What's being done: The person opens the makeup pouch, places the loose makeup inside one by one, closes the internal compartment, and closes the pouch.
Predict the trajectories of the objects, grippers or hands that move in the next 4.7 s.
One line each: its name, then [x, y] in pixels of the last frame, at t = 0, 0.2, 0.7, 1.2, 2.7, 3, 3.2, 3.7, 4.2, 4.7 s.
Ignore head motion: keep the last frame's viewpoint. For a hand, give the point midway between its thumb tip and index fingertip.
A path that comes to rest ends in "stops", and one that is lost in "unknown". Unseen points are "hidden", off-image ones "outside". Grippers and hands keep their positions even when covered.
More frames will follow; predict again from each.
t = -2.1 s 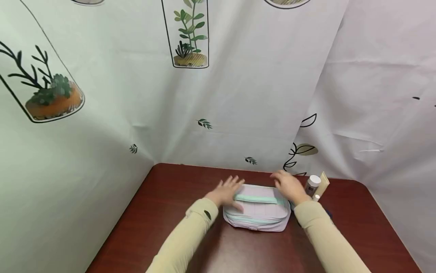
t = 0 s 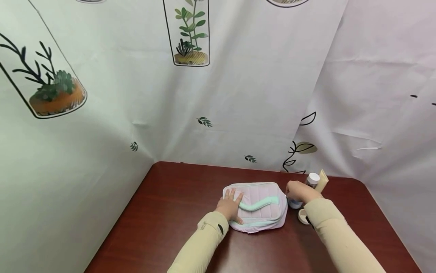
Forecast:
pink makeup pouch with mint lining: [255, 207] [254, 205] [247, 201] [245, 200] [248, 204] [248, 204] [248, 203] [248, 202] [248, 199] [244, 199]
left hand: [240, 210] [239, 210] [237, 209] [239, 212] [241, 222] [242, 222] [242, 220] [243, 218] [244, 218] [251, 222]
right hand: [288, 200] [287, 200] [279, 205] [269, 213] [270, 205] [269, 206] [268, 207] [268, 212] [271, 218] [273, 215]

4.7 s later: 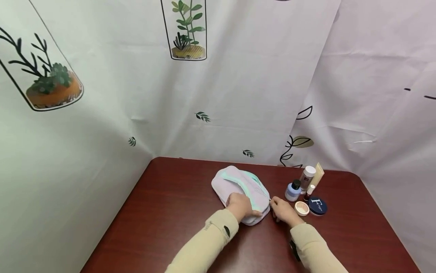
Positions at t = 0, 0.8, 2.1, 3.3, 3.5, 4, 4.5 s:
left hand: [249, 215] [245, 206] [243, 200] [242, 194] stops
right hand: [270, 207] [271, 204] [271, 204] [268, 208] [266, 209] [260, 214] [254, 215]

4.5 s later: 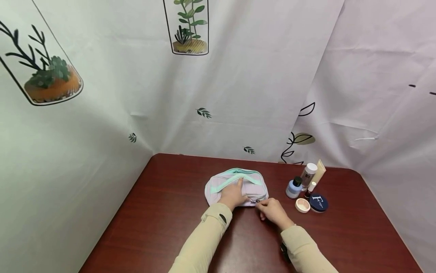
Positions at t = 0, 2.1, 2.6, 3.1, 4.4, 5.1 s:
pink makeup pouch with mint lining: [237, 188] [242, 186] [242, 186] [252, 195] stops
left hand: [243, 190] [242, 197] [241, 202] [237, 199] [223, 170] [225, 165]
right hand: [255, 211] [259, 209] [269, 186] [269, 187] [294, 173] [314, 185]

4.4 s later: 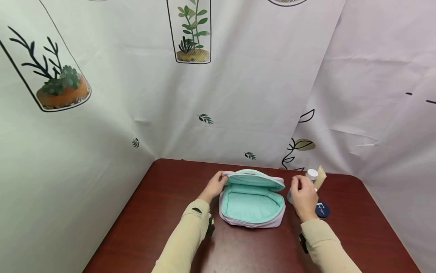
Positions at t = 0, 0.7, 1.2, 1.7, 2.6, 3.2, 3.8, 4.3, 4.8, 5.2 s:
small dark red lip tint with white cap: hidden [312, 193] [314, 191] [283, 175] [243, 175] [237, 178] [231, 178] stops
right hand: [295, 179] [314, 191] [318, 188] [286, 171] [244, 176] [236, 180] [233, 187] [248, 182] unknown

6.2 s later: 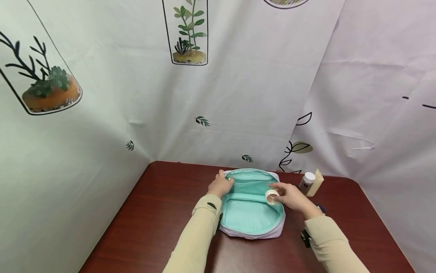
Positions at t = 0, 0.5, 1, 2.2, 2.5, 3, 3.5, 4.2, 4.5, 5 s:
small round cream compact: [272, 197] [244, 178] [241, 181] [244, 191] stops
round navy powder compact: [320, 211] [320, 211] [320, 211] [320, 211] [320, 211] [315, 212] [316, 208] [277, 172] [250, 178] [249, 179]
right hand: [269, 196] [244, 179] [240, 184] [264, 181] [322, 178] [316, 209] [316, 208] [281, 169] [250, 180] [246, 181]

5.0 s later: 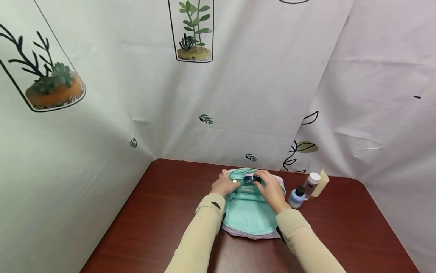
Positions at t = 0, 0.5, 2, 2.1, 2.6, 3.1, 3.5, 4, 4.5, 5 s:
round navy powder compact: [253, 179] [257, 185] [263, 196] [262, 196] [261, 191] [264, 192] [264, 192] [264, 192] [264, 192] hidden
clear bottle with white cap: [311, 185] [311, 185] [311, 185] [311, 185] [311, 185] [310, 186] [310, 186] [315, 182] [279, 179] [245, 201]
right hand: [250, 181] [253, 186] [265, 191] [265, 190] [263, 190] [309, 169] [317, 177] [318, 175] [289, 168] [251, 200]

